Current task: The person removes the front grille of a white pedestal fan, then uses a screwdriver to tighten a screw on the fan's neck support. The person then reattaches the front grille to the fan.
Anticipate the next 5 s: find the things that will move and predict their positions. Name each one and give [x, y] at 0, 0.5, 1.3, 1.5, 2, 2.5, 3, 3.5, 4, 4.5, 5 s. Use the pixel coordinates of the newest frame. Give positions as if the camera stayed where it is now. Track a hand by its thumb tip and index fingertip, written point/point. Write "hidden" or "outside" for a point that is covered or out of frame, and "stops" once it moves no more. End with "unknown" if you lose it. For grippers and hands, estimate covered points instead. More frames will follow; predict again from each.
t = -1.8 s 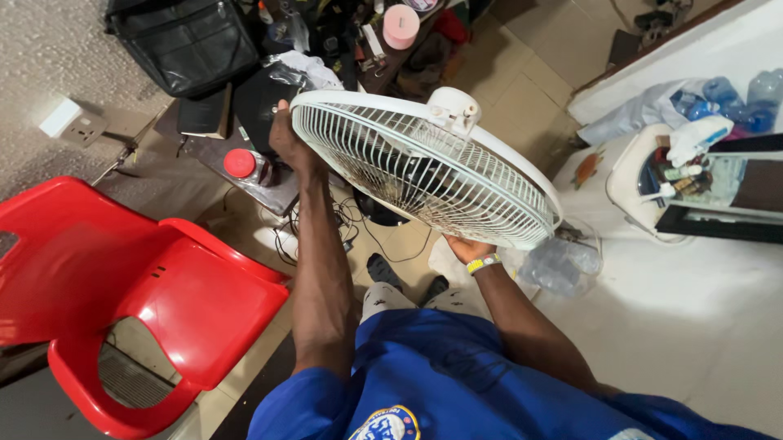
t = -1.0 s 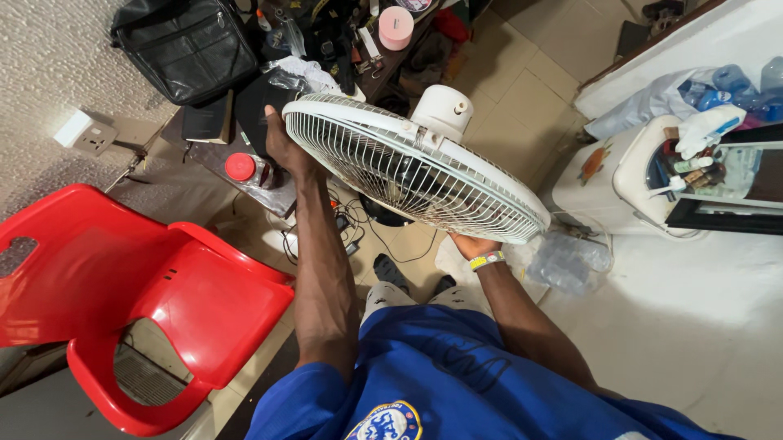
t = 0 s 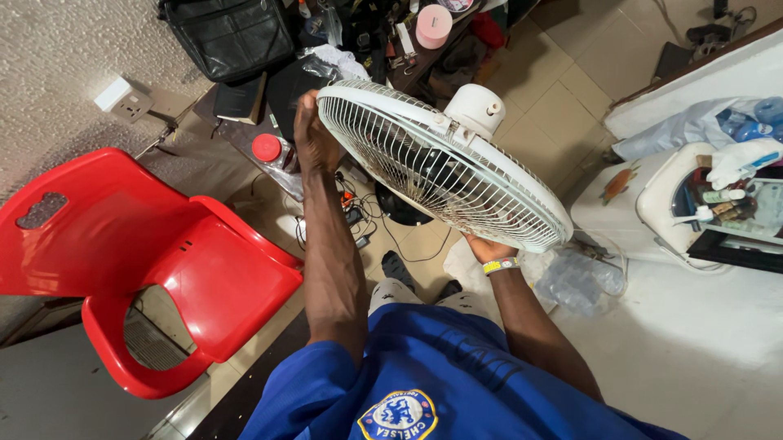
left hand: [308, 102]/[322, 96] [317, 95]/[323, 84] [309, 89]/[323, 74] [319, 90]/[332, 83] [318, 102]/[337, 90] [333, 94]/[346, 87] [337, 92]/[353, 82] [348, 95]/[363, 83] [349, 85]/[365, 80] [368, 118]/[352, 99] [365, 111]/[355, 89]

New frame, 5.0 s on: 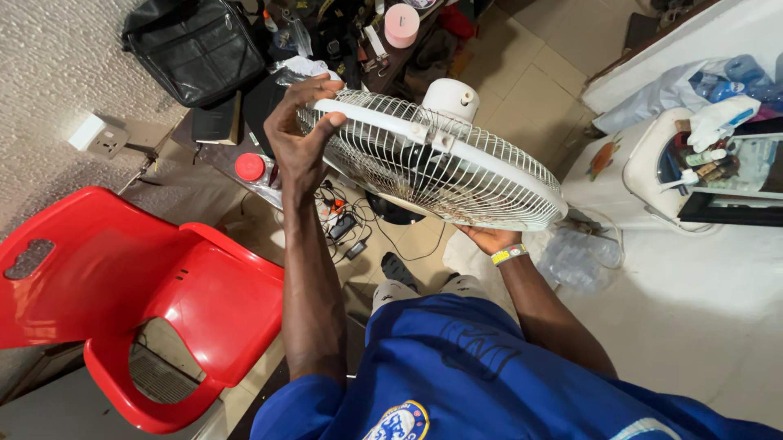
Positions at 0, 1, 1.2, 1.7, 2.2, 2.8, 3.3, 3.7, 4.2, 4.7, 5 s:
white wire front fan grille: [428, 176] [427, 175] [426, 173] [419, 168] [424, 164] [429, 163] [432, 164] [436, 158] [408, 167] [397, 165] [393, 170]
white plastic grille rim ring: [433, 159] [432, 153] [431, 150] [425, 146] [431, 143] [434, 142] [440, 144] [442, 141] [415, 149] [403, 149] [401, 152]
white pedestal fan: [437, 141] [435, 139] [434, 137] [430, 135] [433, 133] [437, 132] [440, 133] [444, 133] [423, 139] [410, 142] [406, 144]
left hand: [345, 115]/[333, 96] [300, 84]/[328, 81] [280, 89]/[283, 67] [272, 129]/[299, 106] [300, 137]/[304, 111] [293, 133]/[313, 115] [299, 132]/[313, 116] [303, 127]/[313, 116] [275, 137]/[304, 120] [268, 136]/[297, 115] [261, 134]/[282, 112]
right hand: [506, 190]/[471, 183] [505, 191]/[471, 186] [503, 189]/[470, 185] [502, 188]/[470, 183] [507, 185]/[472, 179] [509, 185]/[476, 180] [512, 186]/[478, 183] [509, 184]/[478, 182] [494, 189]/[465, 186] [492, 207]/[480, 204] [477, 238]/[477, 211]

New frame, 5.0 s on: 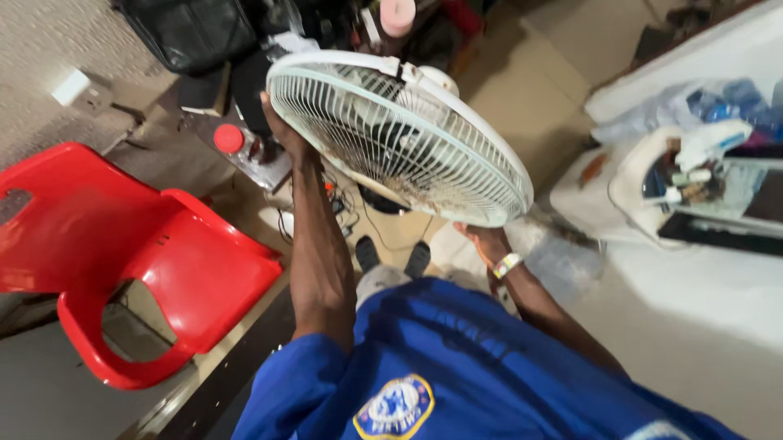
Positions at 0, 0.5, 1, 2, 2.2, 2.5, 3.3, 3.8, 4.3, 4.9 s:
white wire front fan grille: [391, 149] [379, 146] [375, 146] [386, 148] [389, 149] [387, 149] [387, 149] [374, 147] stops
white plastic grille rim ring: [401, 132] [387, 129] [381, 123] [386, 131] [388, 137] [389, 137] [386, 132] [380, 130] stops
white pedestal fan: [407, 125] [392, 125] [391, 125] [400, 118] [407, 118] [404, 118] [407, 118] [400, 118] stops
left hand: [259, 95]/[284, 75] [248, 99]/[283, 84] [260, 89]/[290, 79] [271, 102]/[303, 95] [306, 146]/[329, 137] [320, 160]/[342, 144] [329, 146]/[350, 131] stops
right hand: [467, 228]/[471, 201] [483, 214]/[510, 182] [385, 166]/[428, 84] [399, 130]/[425, 70] [397, 135]/[425, 76] [392, 132]/[419, 74] [386, 116]/[399, 70] [374, 108]/[389, 87] [380, 113]/[394, 105] [375, 112]/[388, 100]

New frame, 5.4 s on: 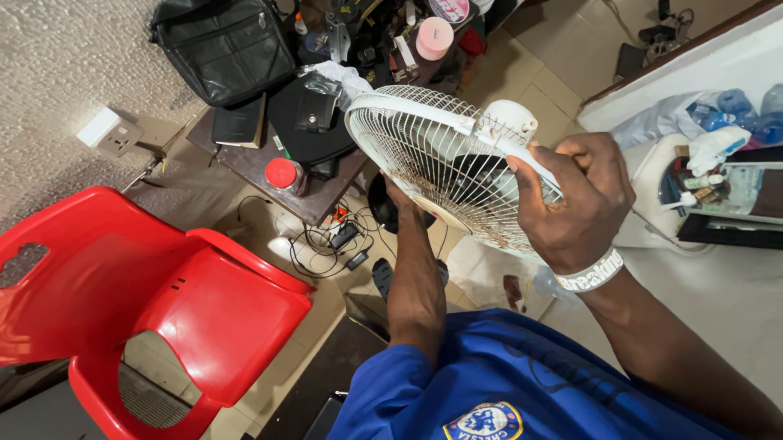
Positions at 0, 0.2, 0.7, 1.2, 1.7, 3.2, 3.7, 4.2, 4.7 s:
white wire front fan grille: [448, 178] [447, 179] [450, 183] [447, 182] [442, 183] [455, 176] [455, 171] [467, 174] [470, 177]
white plastic grille rim ring: [456, 160] [456, 161] [459, 167] [457, 169] [451, 175] [463, 160] [464, 155] [466, 161] [471, 165]
left hand: [381, 172]/[398, 157] [378, 171]/[395, 157] [374, 169]/[390, 157] [375, 169]/[392, 154] [376, 172]/[396, 160] [374, 170]/[392, 152] [379, 166]/[401, 157] [363, 159]/[363, 156] [360, 88]/[387, 77]
right hand: [512, 163]/[535, 154] [512, 169]/[536, 156] [523, 177]/[550, 161] [544, 187]/[564, 173] [545, 194]/[555, 178] [495, 212]/[559, 166] [505, 200]/[561, 164] [513, 197]/[576, 162] [509, 201]/[563, 168]

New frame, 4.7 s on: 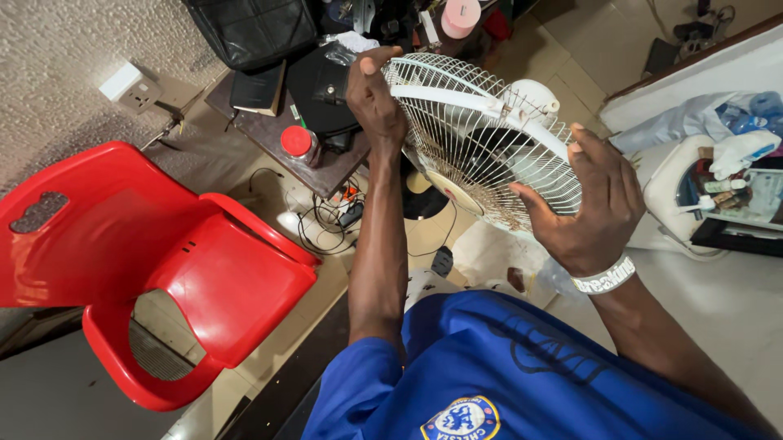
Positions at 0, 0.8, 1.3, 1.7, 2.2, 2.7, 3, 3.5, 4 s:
white wire front fan grille: [475, 159] [468, 155] [490, 170] [485, 166] [479, 161] [467, 158] [469, 166] [467, 175] [471, 166]
white plastic grille rim ring: [477, 147] [466, 153] [414, 175] [420, 174] [418, 171] [411, 166] [421, 172] [409, 172] [416, 176]
left hand: [367, 62]/[396, 54] [356, 30]/[393, 56] [356, 26]/[396, 53] [346, 29]/[386, 60] [337, 30]/[377, 46] [350, 32]/[371, 51] [360, 47]/[400, 70] [347, 42]/[382, 65] [351, 26]/[371, 74]
right hand: [513, 185]/[571, 152] [536, 154]/[567, 139] [553, 271]/[586, 260] [526, 254]/[545, 238] [520, 247]/[528, 248] [521, 241]/[535, 244] [523, 245]/[539, 239] [524, 246]/[590, 228] [529, 242]/[579, 213]

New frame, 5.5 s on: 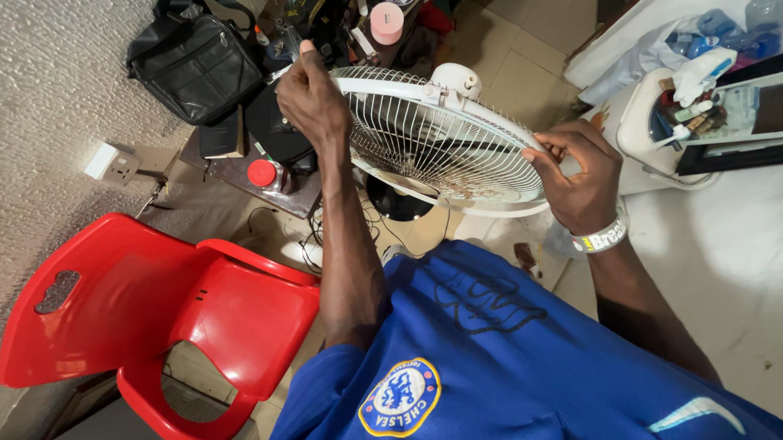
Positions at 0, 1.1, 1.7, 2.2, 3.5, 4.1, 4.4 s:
white plastic grille rim ring: [438, 144] [428, 166] [430, 157] [433, 147] [442, 124] [443, 127] [438, 132]
left hand: [302, 45]/[325, 94] [324, 46]/[330, 94] [322, 46]/[326, 92] [303, 61]/[301, 60] [380, 164]/[391, 152] stops
right hand: [525, 151]/[540, 138] [509, 170]/[521, 158] [486, 150]/[491, 126] [491, 131]/[498, 108] [457, 102]/[464, 75] [458, 111]/[458, 81] [446, 103]/[447, 78]

